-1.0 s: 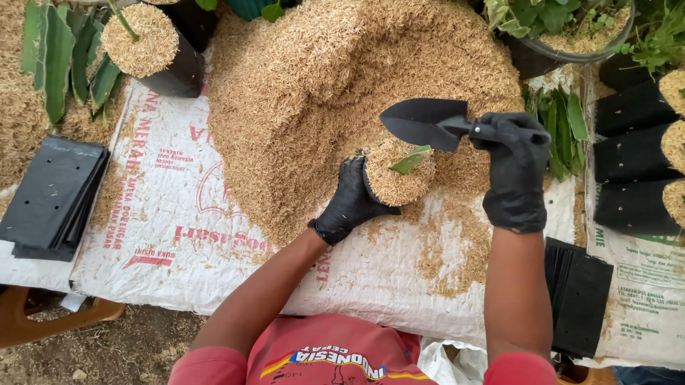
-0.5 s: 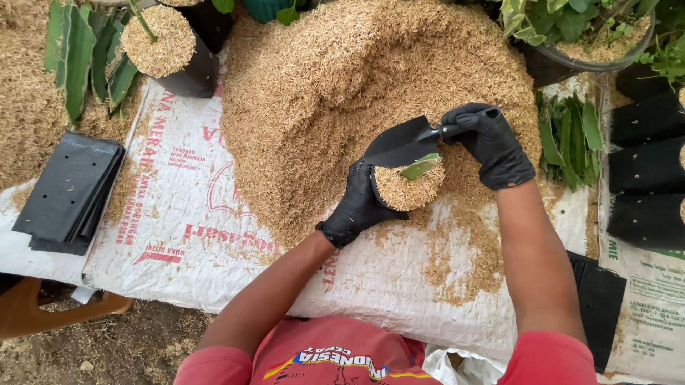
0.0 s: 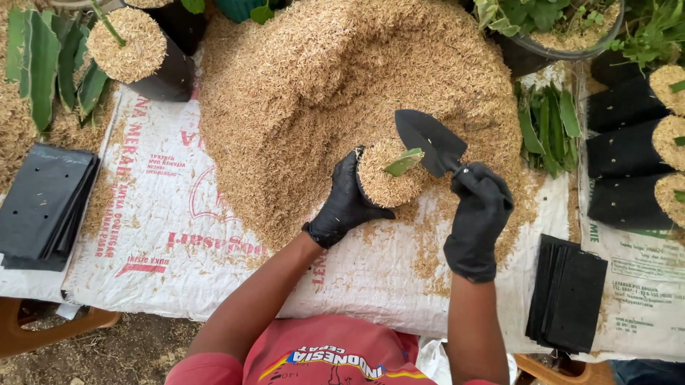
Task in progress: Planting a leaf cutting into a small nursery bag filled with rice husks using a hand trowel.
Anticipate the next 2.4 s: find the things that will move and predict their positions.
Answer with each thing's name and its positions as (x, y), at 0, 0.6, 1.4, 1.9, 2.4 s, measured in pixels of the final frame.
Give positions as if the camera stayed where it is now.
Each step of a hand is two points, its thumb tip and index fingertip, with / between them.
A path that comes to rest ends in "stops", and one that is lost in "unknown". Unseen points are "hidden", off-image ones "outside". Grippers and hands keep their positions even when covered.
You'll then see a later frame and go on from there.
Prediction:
black hand trowel: (442, 153) (420, 134) (436, 174) (432, 188) (433, 145)
right hand: (481, 181)/(479, 179) (470, 143)/(465, 137) (467, 206)/(462, 204) (458, 233)/(452, 224) (476, 149)/(474, 152)

